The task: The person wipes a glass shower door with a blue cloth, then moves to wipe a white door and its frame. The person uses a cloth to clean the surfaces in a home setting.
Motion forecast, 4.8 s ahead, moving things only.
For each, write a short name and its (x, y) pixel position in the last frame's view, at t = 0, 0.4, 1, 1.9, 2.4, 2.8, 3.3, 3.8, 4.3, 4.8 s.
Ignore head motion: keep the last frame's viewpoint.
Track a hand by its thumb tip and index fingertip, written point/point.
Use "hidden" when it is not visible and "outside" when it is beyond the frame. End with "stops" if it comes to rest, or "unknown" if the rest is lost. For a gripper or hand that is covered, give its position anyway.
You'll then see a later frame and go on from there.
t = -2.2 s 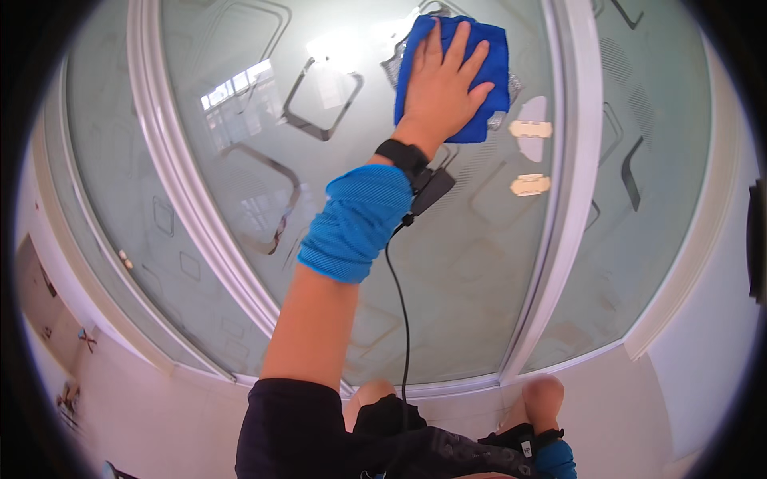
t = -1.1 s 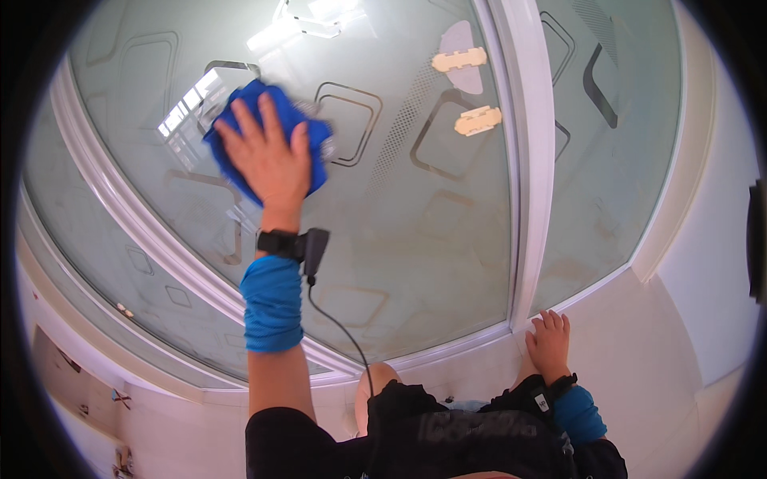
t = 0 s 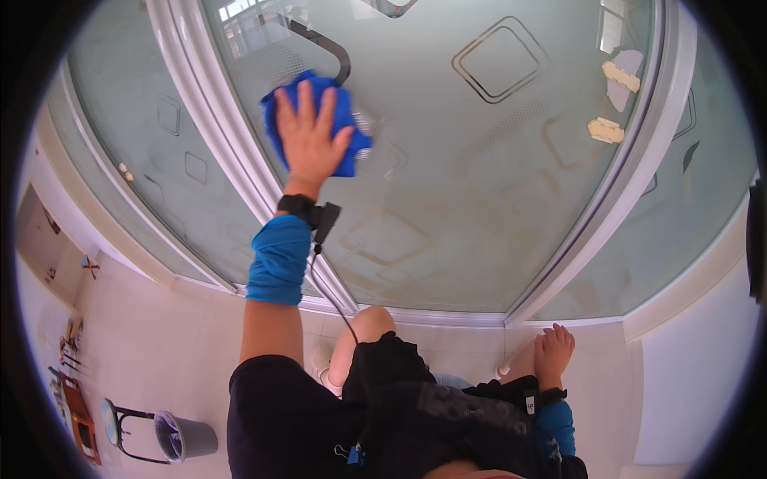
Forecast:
blue cleaning cloth: (314, 125) (299, 147) (512, 153) (335, 198) (382, 194) (537, 223) (407, 228) (346, 236) (511, 247) (437, 277)
left hand: (350, 128)/(334, 92) (330, 136)/(299, 109) (533, 169)/(540, 136) (360, 189)/(331, 169) (395, 169)/(357, 164) (556, 230)/(558, 206) (431, 222)/(408, 205) (343, 218)/(318, 222) (524, 249)/(513, 251) (451, 273)/(444, 271)
right hand: (539, 338)/(546, 330) (537, 329)/(545, 321) (549, 332)/(556, 325) (551, 342)/(556, 334) (547, 337)/(552, 329) (575, 352)/(578, 345) (568, 344)/(570, 339) (567, 340)/(570, 334) (576, 339)/(577, 334) (573, 345)/(574, 341)

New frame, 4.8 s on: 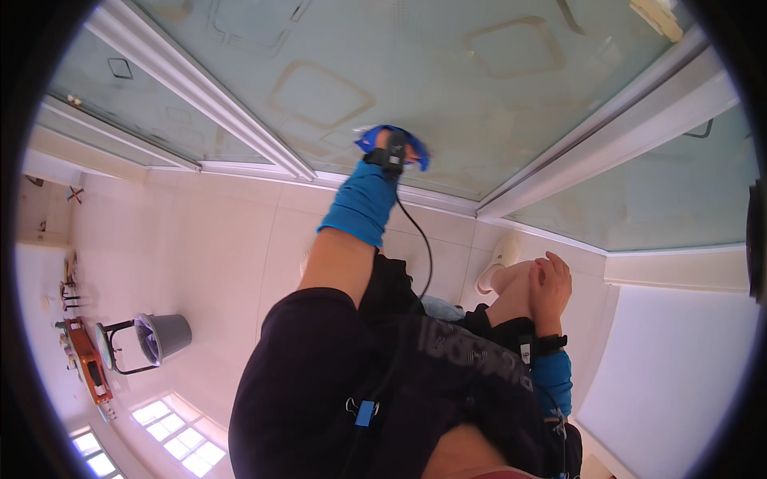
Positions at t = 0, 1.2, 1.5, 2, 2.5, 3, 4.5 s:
blue cleaning cloth: (393, 144) (469, 172) (422, 168) (286, 114) hidden (346, 70) (492, 73)
left hand: (410, 142)/(403, 138) (490, 170)/(483, 156) (442, 151)/(432, 139) (275, 90)/(268, 109) unknown
right hand: (537, 268)/(540, 262) (553, 272)/(556, 268) (549, 271)/(552, 267) (544, 265)/(547, 263) (537, 263)/(540, 262) (545, 271)/(547, 270) (554, 266)/(556, 265)

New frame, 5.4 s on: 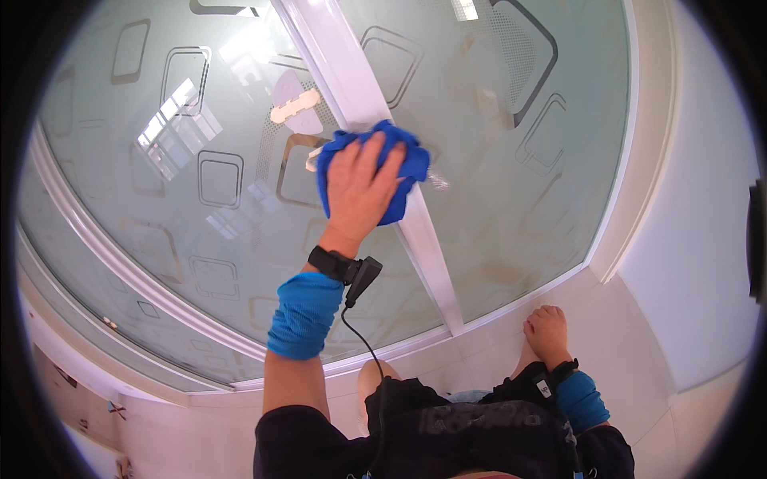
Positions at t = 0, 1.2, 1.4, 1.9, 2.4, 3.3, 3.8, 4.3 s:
blue cleaning cloth: (372, 172) (432, 96) (434, 100) (524, 60) (602, 67) (530, 252) (566, 106) (615, 30)
left hand: (391, 189)/(394, 161) (466, 100)/(459, 58) (443, 99)/(451, 55) (422, 171)/(437, 130) (403, 390)/(390, 396) (430, 418)/(418, 428) (425, 421)/(409, 432) (420, 418)/(402, 430)
right hand: (524, 329)/(527, 329) (550, 271)/(548, 262) (505, 160)/(496, 136) (511, 47)/(509, 1) (560, 24)/outside (534, 251)/(513, 256) (558, 128)/(550, 97) outside

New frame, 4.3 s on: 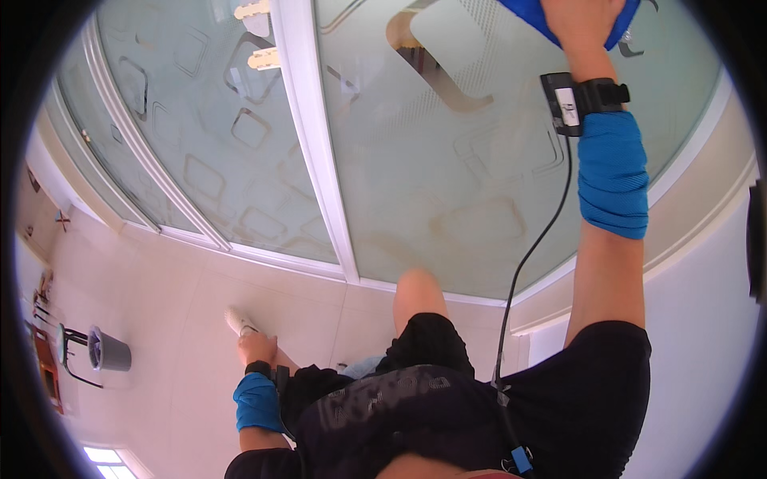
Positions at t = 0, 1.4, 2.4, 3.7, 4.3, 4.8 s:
blue cleaning cloth: (569, 12) (493, 118) (472, 196) (641, 98) (556, 209) (508, 248)
left hand: (273, 338)/(260, 341) (295, 338)/(280, 342) (283, 336)/(268, 340) (286, 330)/(271, 334) (275, 332)/(260, 336) (280, 339)/(264, 344)
right hand: outside (476, 136)/(463, 100) (456, 207)/(449, 182) (629, 80)/(656, 67) (550, 196)/(580, 193) (520, 238)/(528, 250)

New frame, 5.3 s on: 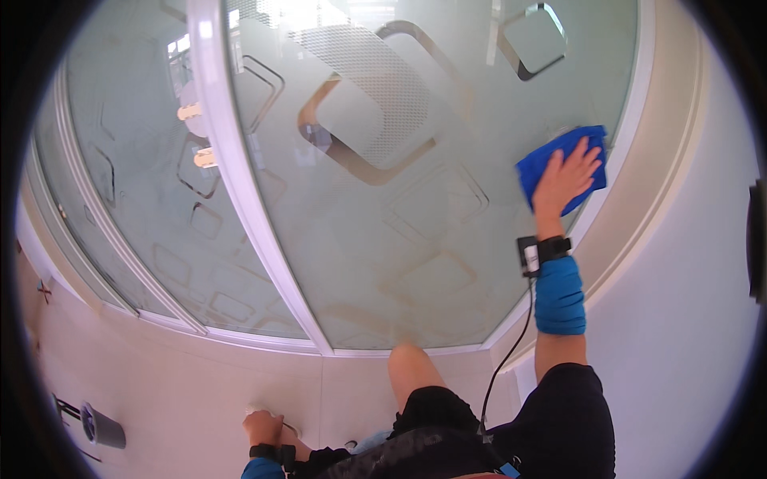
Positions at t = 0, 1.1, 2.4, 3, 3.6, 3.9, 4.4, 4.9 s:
blue cleaning cloth: (562, 169) (346, 124) (448, 179) (293, 255) (382, 220) (486, 204) (470, 246) (324, 294)
left hand: (280, 416)/(267, 421) (265, 426)/(255, 433) (297, 436)/(292, 443) (292, 449)/(288, 454) (294, 435)/(290, 439) (298, 436)/(293, 440) (294, 441)/(289, 445) (290, 443)/(285, 445)
right hand: (556, 149)/(585, 138) (315, 144)/(307, 101) (420, 178)/(439, 142) (290, 273)/(266, 254) (365, 238)/(350, 213) (462, 215)/(470, 188) (446, 252)/(457, 231) (328, 300)/(303, 293)

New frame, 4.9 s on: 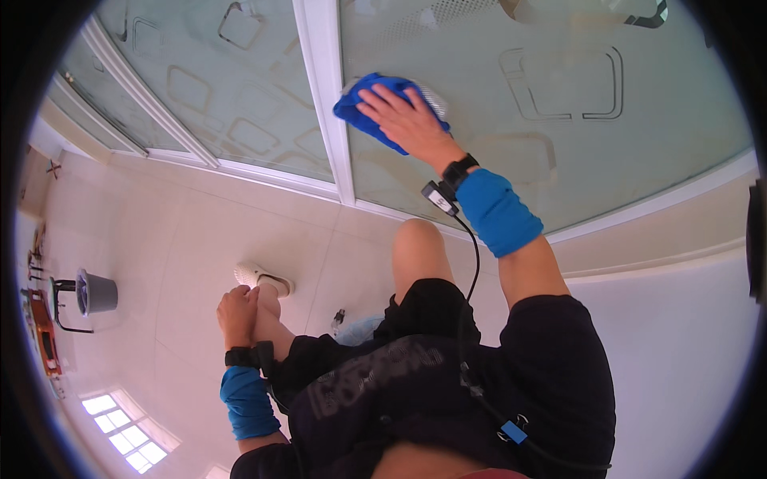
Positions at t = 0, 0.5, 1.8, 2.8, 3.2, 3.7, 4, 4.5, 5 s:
blue cleaning cloth: (389, 113) (498, 167) (411, 160) (600, 2) (473, 157) (545, 96) (688, 43) (598, 113) (567, 188)
left hand: (256, 289)/(247, 290) (270, 281)/(260, 282) (274, 292)/(268, 293) (272, 283)/(266, 286) (271, 287)/(265, 290) (274, 277)/(268, 280) (278, 270)/(271, 271) (266, 272)/(259, 275) (266, 277)/(259, 280)
right hand: (388, 121)/(364, 99) (498, 174)/(471, 159) (418, 162)/(388, 156) outside (473, 162)/(449, 146) (526, 109)/(521, 74) unknown

